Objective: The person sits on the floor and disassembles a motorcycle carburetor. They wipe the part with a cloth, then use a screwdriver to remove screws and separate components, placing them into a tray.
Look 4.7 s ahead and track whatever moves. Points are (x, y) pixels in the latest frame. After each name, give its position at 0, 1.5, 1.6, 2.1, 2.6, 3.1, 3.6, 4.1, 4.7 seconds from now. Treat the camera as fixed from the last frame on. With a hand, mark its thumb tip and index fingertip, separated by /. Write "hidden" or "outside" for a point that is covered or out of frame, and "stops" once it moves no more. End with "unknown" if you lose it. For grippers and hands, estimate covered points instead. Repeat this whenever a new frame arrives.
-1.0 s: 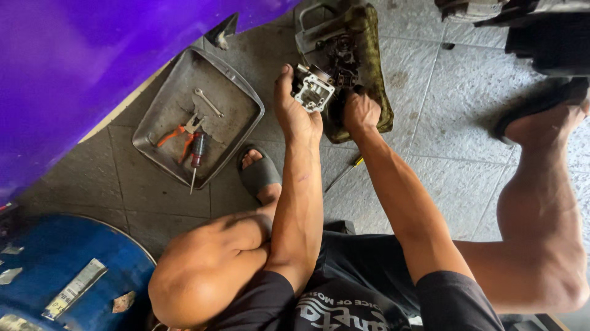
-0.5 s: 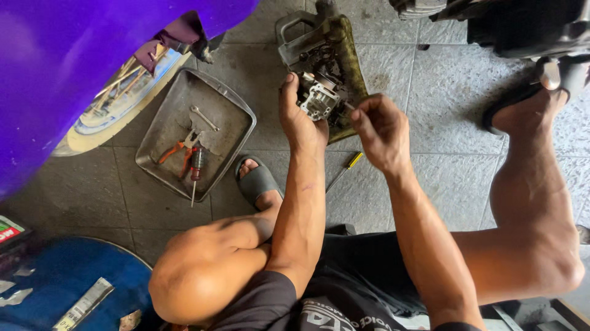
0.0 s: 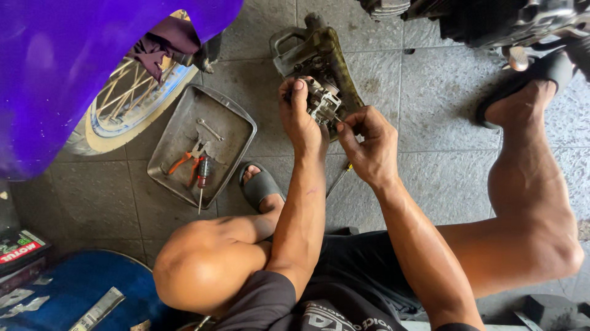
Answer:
silver metal carburetor body: (322, 101) (335, 105) (334, 105) (334, 108) (339, 110) (324, 103) (350, 89) (390, 83) (371, 70)
small thin metal pin: (337, 120) (345, 125) (344, 124) (343, 127) (348, 133) (373, 129) hidden hidden hidden
left hand: (297, 83)/(298, 79) (306, 85)/(316, 81) (307, 85)/(316, 81) (306, 86)/(322, 85) (314, 87)/(334, 89) (306, 88)/(304, 80) (362, 87)/(348, 77) (396, 94)/(396, 72) (383, 77)/(369, 60)
right hand: (342, 125)/(348, 125) (351, 125)/(355, 125) (351, 125)/(355, 125) (349, 128)/(352, 128) (356, 132)/(361, 133) (384, 128)/(389, 131) (397, 135)/(398, 137) (373, 133)/(373, 138) (364, 141)/(364, 147)

